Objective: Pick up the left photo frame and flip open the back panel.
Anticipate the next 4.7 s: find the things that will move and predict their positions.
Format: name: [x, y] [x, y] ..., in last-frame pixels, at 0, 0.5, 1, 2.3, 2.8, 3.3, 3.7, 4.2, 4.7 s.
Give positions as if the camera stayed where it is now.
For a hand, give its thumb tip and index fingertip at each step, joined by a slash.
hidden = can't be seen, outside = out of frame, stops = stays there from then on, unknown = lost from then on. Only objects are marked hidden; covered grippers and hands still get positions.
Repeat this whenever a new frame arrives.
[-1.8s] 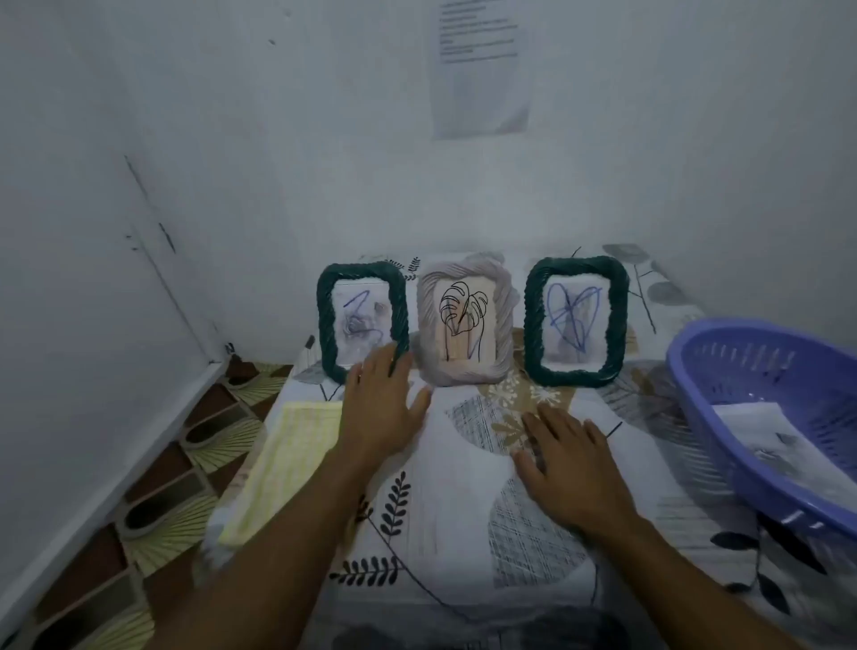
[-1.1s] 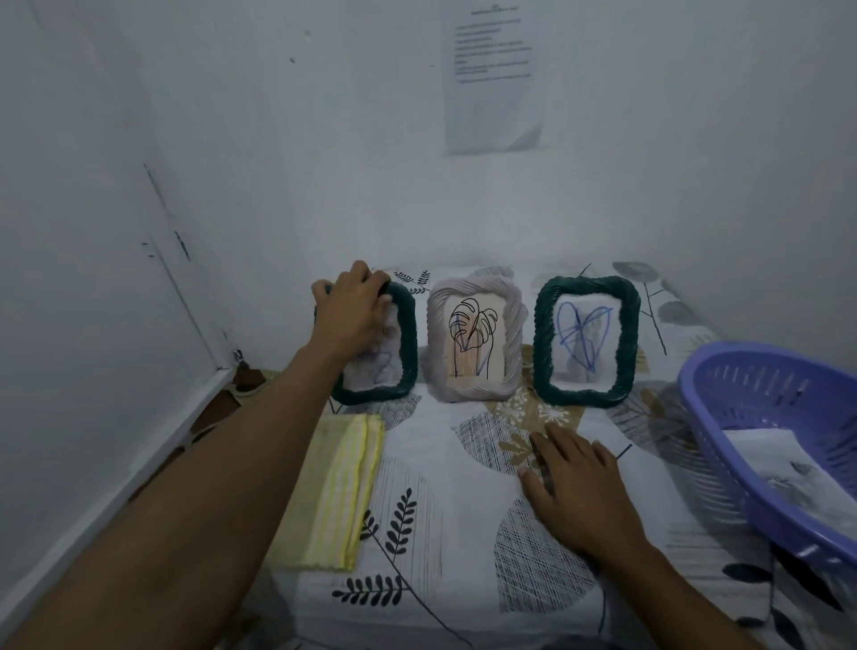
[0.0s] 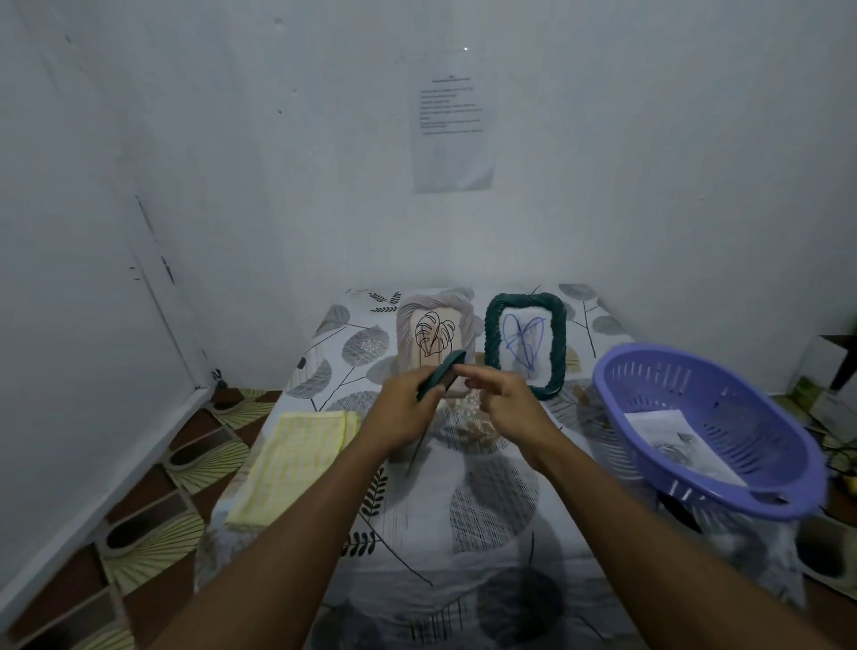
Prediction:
green woven photo frame: [431, 393] [469, 433] [478, 476] [479, 423] [486, 426] [484, 425] [485, 424] [493, 460] [493, 466]
brown cardboard back panel: [416, 446] [470, 433] [480, 478] [479, 423] [485, 425] [484, 424] [484, 425] [493, 459] [495, 461]
left hand: [446, 382]/[451, 368] [437, 381]/[437, 362] [449, 407]/[450, 428] [438, 416]/[455, 416] [460, 468]/[452, 404] [454, 464]/[453, 403] [454, 465]/[454, 404] [453, 427]/[439, 457] [506, 450]/[466, 455]
right hand: [492, 404]/[454, 369] [504, 409]/[515, 381] [504, 412]/[502, 408] [508, 427]/[515, 405] [518, 476]/[525, 401] [526, 469]/[528, 405] [526, 464]/[525, 401] [538, 444]/[524, 442] [540, 441]/[525, 433]

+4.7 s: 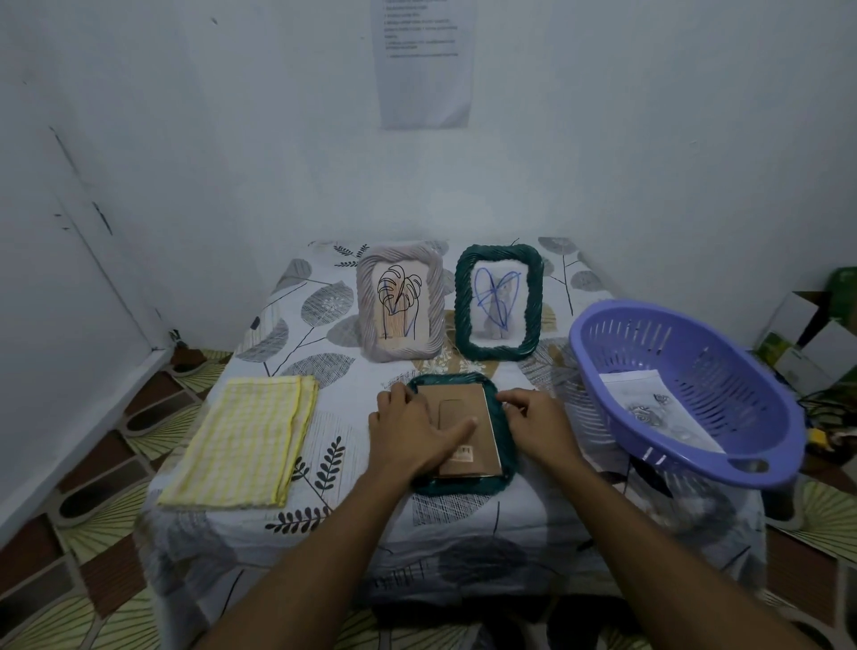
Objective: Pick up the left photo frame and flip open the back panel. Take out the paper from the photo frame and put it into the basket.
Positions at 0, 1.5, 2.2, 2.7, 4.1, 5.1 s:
brown cardboard back panel: [461, 428] [358, 404] [365, 404] [358, 417] stops
white paper sheet: hidden [455, 429] [455, 429] [452, 430] [590, 438] [600, 453]
left hand: [473, 417]/[430, 422] [376, 402]/[339, 415] [406, 402]/[393, 401] [434, 417]/[415, 424] [549, 422]/[558, 422] [538, 397]/[535, 393]
right hand: [510, 406]/[495, 397] [509, 415]/[485, 408] [505, 411]/[486, 402] [503, 415]/[487, 403] [600, 381]/[604, 370] [584, 388]/[594, 374]

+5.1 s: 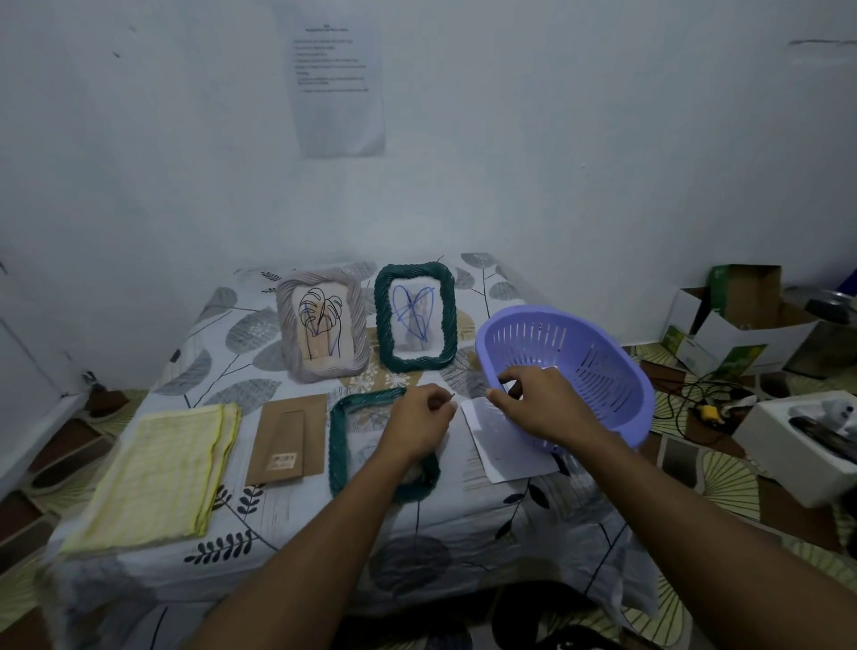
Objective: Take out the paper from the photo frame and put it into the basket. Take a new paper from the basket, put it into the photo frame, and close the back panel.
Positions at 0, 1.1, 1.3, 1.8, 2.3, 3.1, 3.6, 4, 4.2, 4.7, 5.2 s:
brown cardboard back panel: [288, 440] [288, 440] [288, 440] [288, 440] [288, 440] [288, 440] [281, 441] [297, 438] [296, 426] [372, 422] [385, 425]
white paper with gray print: hidden [530, 394] [544, 389] [412, 375] [365, 448] [358, 442] [352, 441] [355, 454] stops
left hand: [450, 400]/[449, 396] [495, 381]/[487, 363] [494, 378]/[489, 361] [391, 367]/[388, 355] [366, 435]/[352, 424] [365, 436]/[353, 419] [332, 407]/[322, 395] [304, 437]/[281, 429] [300, 422]/[276, 404] [369, 414]/[364, 426] [366, 397]/[368, 403]
right hand: [487, 387]/[498, 374] [534, 395]/[550, 399] [542, 373]/[547, 388] [448, 358]/[449, 348] [404, 433]/[405, 424] [405, 423]/[400, 414] [405, 421]/[397, 407] [419, 413]/[411, 404] [420, 413]/[412, 406] [429, 413]/[413, 407] [412, 409]/[408, 404]

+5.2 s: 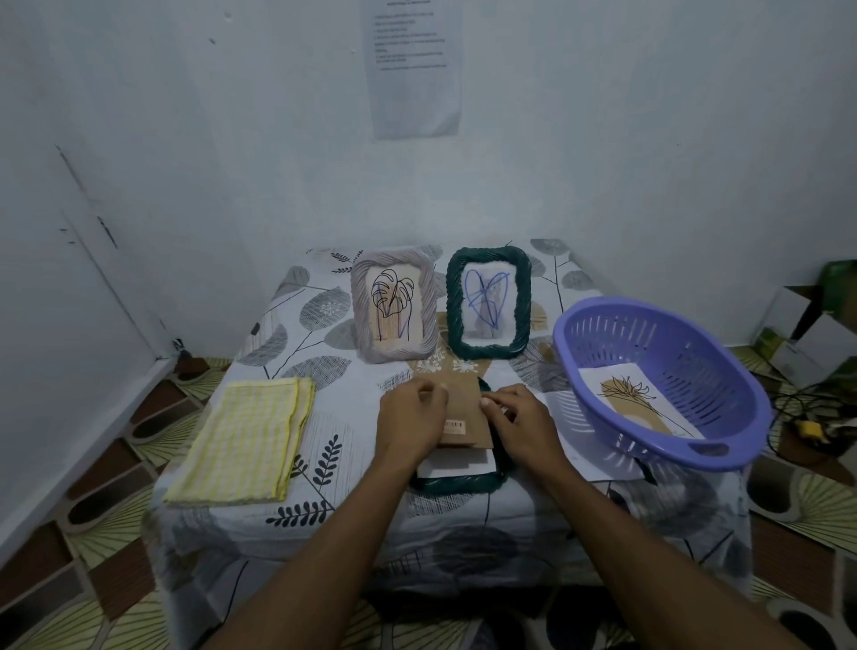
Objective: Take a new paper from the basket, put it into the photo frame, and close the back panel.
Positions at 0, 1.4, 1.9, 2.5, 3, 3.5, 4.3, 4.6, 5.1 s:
brown cardboard back panel: [453, 411] [454, 428] [455, 428] [456, 427] [454, 426] [455, 428] [449, 432] [439, 409] [436, 414]
left hand: [440, 382]/[440, 388] [428, 411]/[414, 406] [427, 405]/[420, 401] [424, 400]/[419, 393] [420, 398]/[417, 393] [421, 404]/[416, 396] [470, 441]/[424, 415] [449, 408]/[424, 421] [447, 406]/[418, 417]
right hand: [484, 398]/[478, 393] [483, 411]/[483, 404] [482, 411]/[484, 397] [481, 409]/[484, 392] [480, 407]/[481, 386] [515, 423]/[490, 422] [508, 420]/[488, 418] [497, 418]/[485, 417] [477, 432]/[477, 412]

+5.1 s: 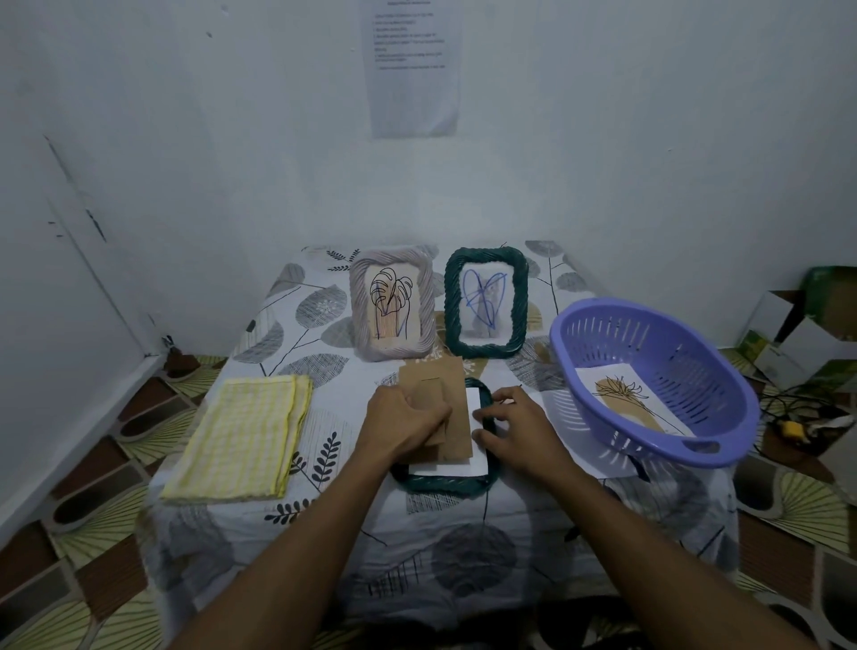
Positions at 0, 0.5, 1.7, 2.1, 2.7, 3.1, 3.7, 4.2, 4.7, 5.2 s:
brown cardboard back panel: [435, 411] [438, 413] [446, 429] stops
left hand: [446, 404]/[418, 415] [452, 402]/[427, 419] [432, 417]/[426, 435] [428, 419]/[425, 431] [411, 431]/[415, 408] [398, 436]/[410, 413] [400, 458]/[411, 413] [415, 460]/[414, 413] [420, 395]/[418, 375] [421, 396]/[420, 384]

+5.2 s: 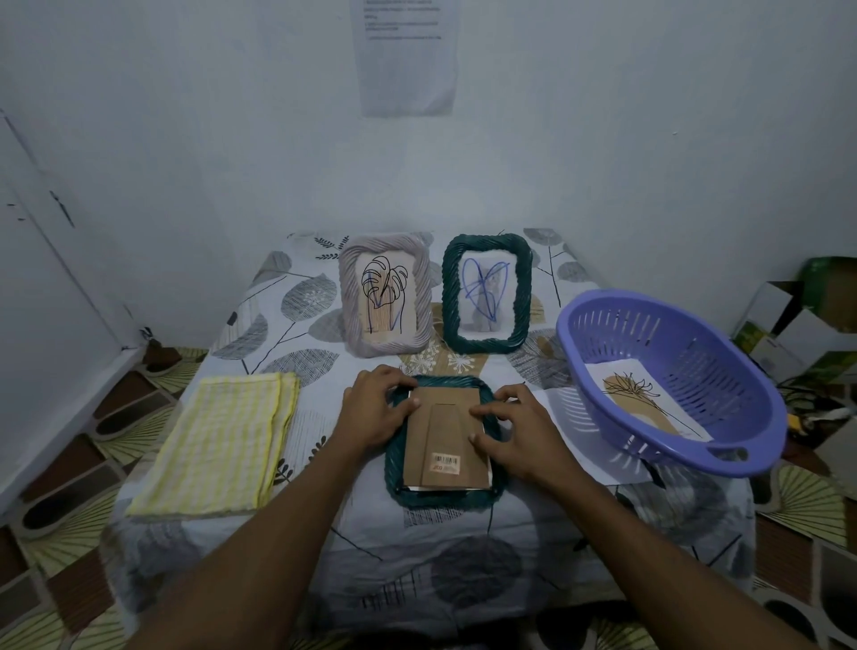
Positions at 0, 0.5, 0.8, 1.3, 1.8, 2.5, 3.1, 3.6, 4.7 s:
green woven photo frame: [445, 441] [446, 442] [446, 441] [446, 446] [447, 446] [445, 445] [443, 447] [434, 415] [437, 419]
brown cardboard back panel: [446, 437] [446, 438] [446, 437] [446, 443] [447, 443] [444, 442] [443, 442] [437, 399] hidden
left hand: [418, 396]/[416, 383] [419, 396]/[413, 381] [419, 398]/[414, 381] [423, 501]/[418, 456] [422, 508]/[419, 469] [419, 506]/[398, 482] [427, 476]/[408, 443] [495, 408]/[453, 377] [343, 400]/[327, 377]
right hand: [472, 435]/[474, 405] [468, 401]/[471, 379] [469, 401]/[472, 382] [492, 497]/[498, 474] [490, 502]/[494, 478] [476, 508]/[488, 485] [492, 462]/[501, 445] [523, 371]/[496, 367] [474, 414]/[466, 394]

